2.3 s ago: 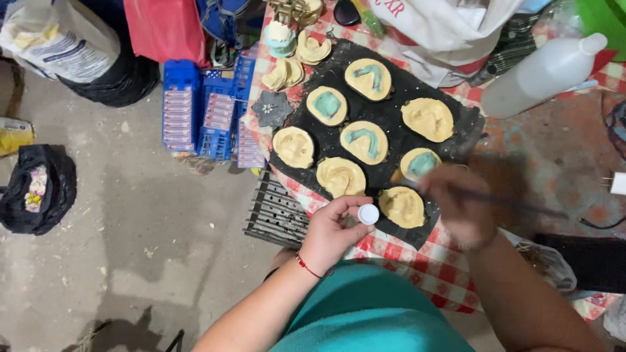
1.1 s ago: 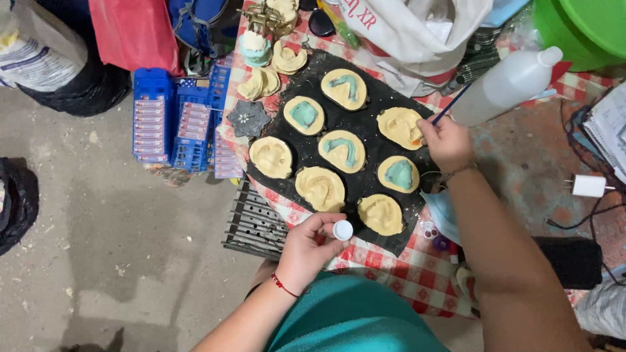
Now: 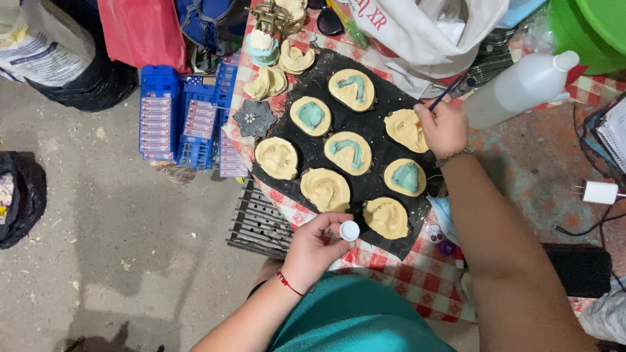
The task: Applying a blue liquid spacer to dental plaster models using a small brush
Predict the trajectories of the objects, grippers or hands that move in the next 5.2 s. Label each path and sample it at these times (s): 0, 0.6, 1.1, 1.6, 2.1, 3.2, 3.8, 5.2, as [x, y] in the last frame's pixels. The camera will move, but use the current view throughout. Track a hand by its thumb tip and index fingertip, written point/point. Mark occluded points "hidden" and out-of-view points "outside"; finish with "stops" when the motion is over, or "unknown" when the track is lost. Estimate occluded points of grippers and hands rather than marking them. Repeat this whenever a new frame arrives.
small blue-handled paintbrush: [437, 102] [443, 101] [431, 96] [447, 97] [474, 113] [429, 99] [442, 122] [458, 124]
right hand: [420, 105]/[423, 111] [419, 101]/[416, 107] [411, 97]/[411, 104] [432, 94]/[431, 108] [449, 106]/[442, 121] [406, 107]/[408, 116] [413, 123]/[410, 130] [434, 120]/[434, 130]

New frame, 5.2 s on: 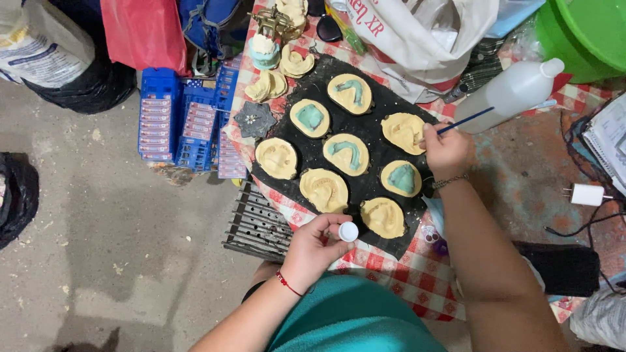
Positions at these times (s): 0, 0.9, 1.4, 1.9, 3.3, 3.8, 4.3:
small blue-handled paintbrush: [452, 127] [445, 108] [460, 106] [449, 101] [444, 163] [417, 256] [421, 266]
right hand: [428, 123]/[428, 133] [430, 111]/[436, 116] [437, 104]/[434, 108] [424, 99]/[421, 107] [424, 149]/[425, 149] [386, 250]/[372, 243] [375, 253]/[365, 246]

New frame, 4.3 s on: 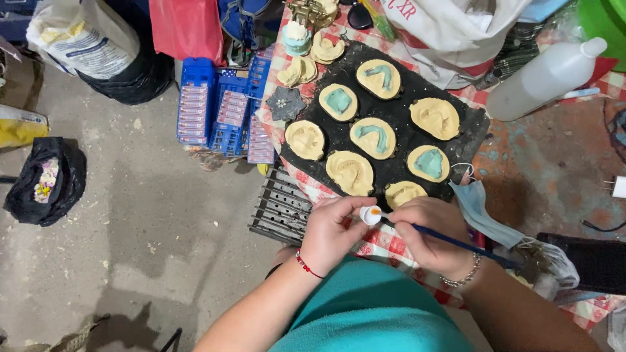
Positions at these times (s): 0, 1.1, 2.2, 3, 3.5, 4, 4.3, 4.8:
small blue-handled paintbrush: [445, 238] [465, 92] [461, 88] [451, 80] [507, 88] [491, 107] [473, 148] [490, 151]
right hand: [400, 224]/[390, 218] [440, 105]/[448, 121] [443, 92]/[441, 108] [426, 93]/[425, 104] [482, 90]/[484, 110] [469, 107]/[470, 109] [456, 139]/[455, 153] [465, 139]/[462, 142]

